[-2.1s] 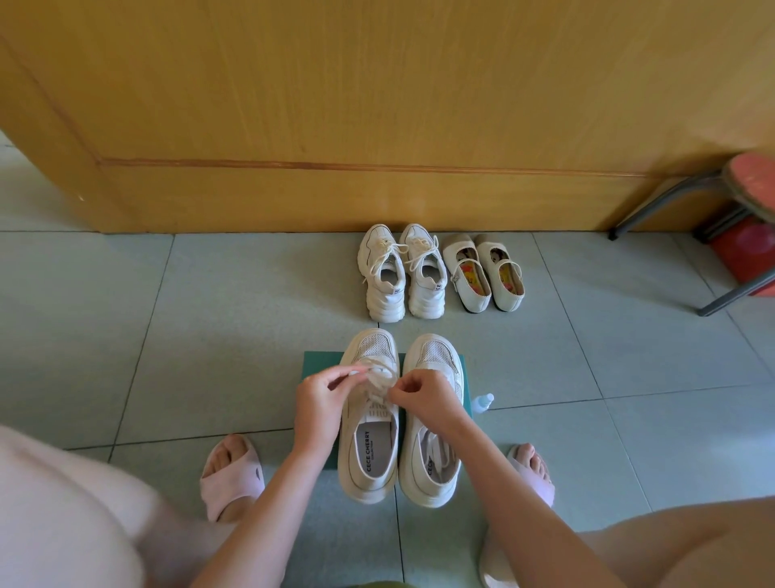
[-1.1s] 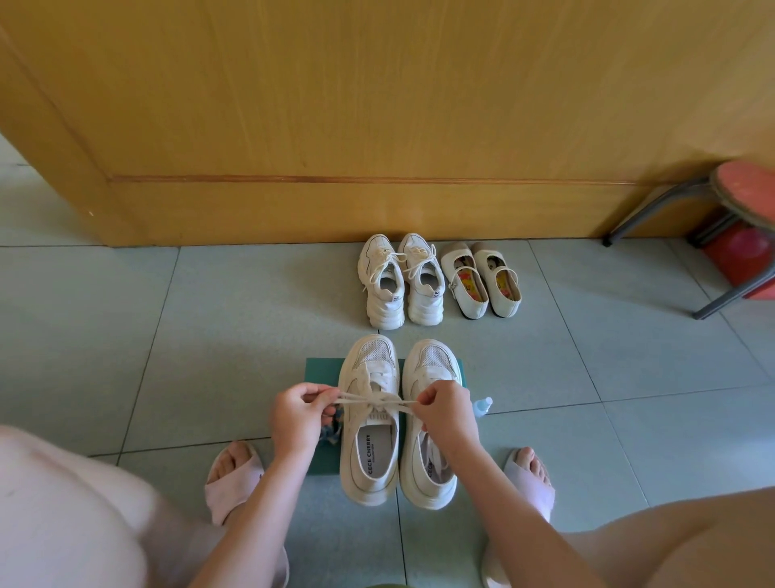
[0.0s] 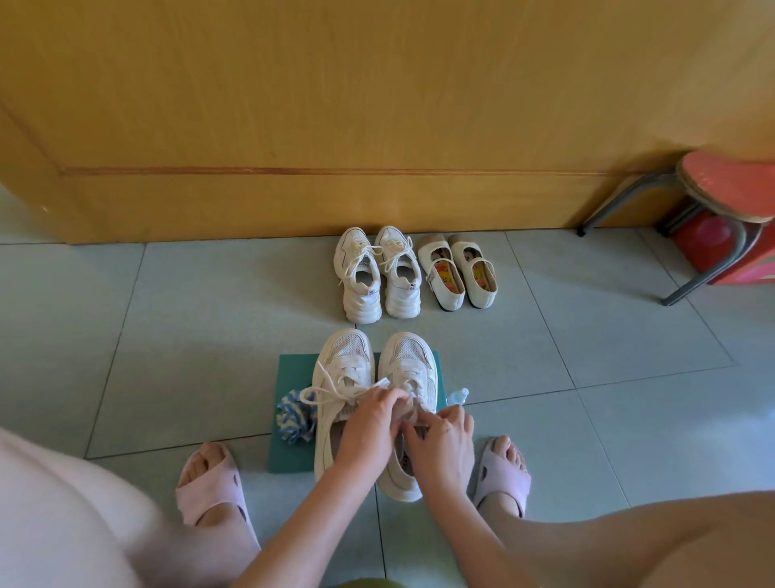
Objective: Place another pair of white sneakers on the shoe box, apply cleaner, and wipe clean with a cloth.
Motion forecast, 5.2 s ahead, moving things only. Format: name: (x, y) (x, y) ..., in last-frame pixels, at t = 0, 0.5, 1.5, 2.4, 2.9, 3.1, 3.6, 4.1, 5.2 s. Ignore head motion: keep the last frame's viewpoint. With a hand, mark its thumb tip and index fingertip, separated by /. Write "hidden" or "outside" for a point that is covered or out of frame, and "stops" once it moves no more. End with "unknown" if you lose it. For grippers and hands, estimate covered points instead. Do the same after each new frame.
left hand: (404, 405)/(408, 392) (418, 395)/(414, 389) (406, 373)/(409, 373) (424, 371)/(429, 389) (425, 381)/(430, 378) (423, 388)/(422, 382) (420, 384)/(419, 384) (424, 387)/(428, 378) (422, 387)/(423, 378)
right hand: (408, 416)/(416, 411) (425, 343)/(422, 349) (420, 394)/(421, 390) (423, 371)/(420, 371) (426, 409)/(425, 404) (419, 398)/(420, 398) (422, 385)/(410, 378) (422, 393)/(417, 397) (426, 385)/(428, 384)

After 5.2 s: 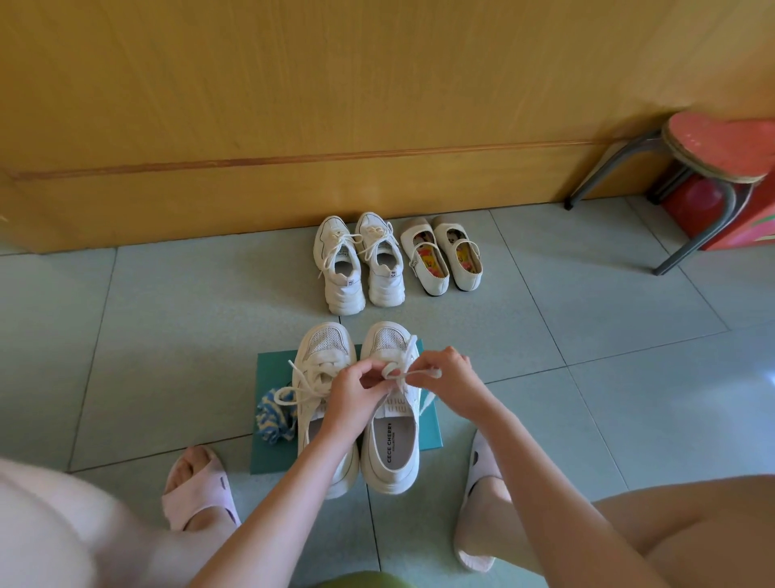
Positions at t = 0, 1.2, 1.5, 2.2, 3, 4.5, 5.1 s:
left hand: (400, 379)/(401, 369) (383, 387)/(383, 377) (382, 368)/(378, 389) (396, 370)/(411, 377) (391, 353)/(404, 361) (393, 373)/(396, 367) (366, 379)/(365, 382)
right hand: (406, 376)/(408, 374) (420, 384)/(423, 391) (422, 393)/(426, 388) (393, 361)/(401, 364) (408, 358)/(412, 361) (402, 373)/(400, 374) (421, 391)/(425, 395)

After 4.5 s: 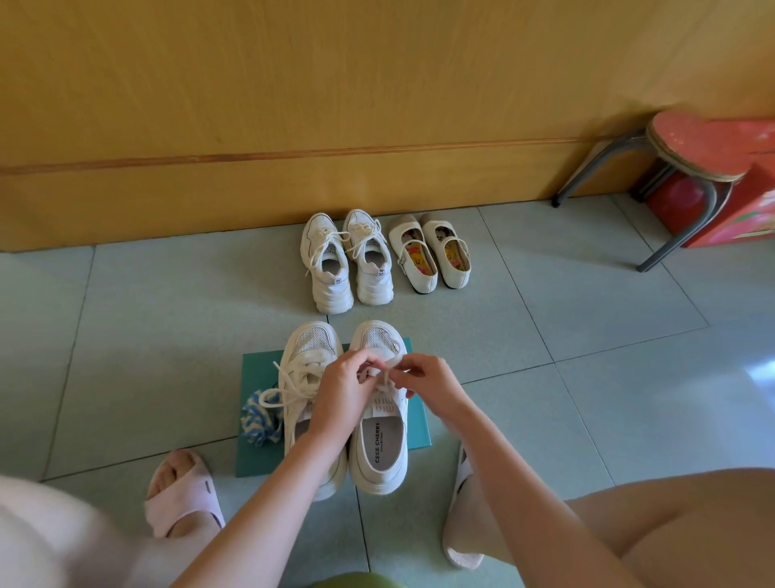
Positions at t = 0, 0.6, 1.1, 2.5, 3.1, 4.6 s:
white mesh sneaker: (306, 395) (306, 395) (306, 395) (306, 395) (285, 400) (163, 270)
white mesh sneaker: (379, 407) (377, 408) (378, 409) (376, 409) (374, 399) (302, 295)
left hand: (381, 373)/(384, 367) (353, 379)/(353, 383) (350, 374)/(352, 374) (327, 387)/(308, 362) (356, 410)/(289, 374) (261, 304)/(214, 280)
right hand: (390, 373)/(387, 374) (409, 391)/(413, 394) (412, 385)/(419, 391) (376, 383)/(388, 353) (349, 406)/(403, 384) (303, 300)/(339, 273)

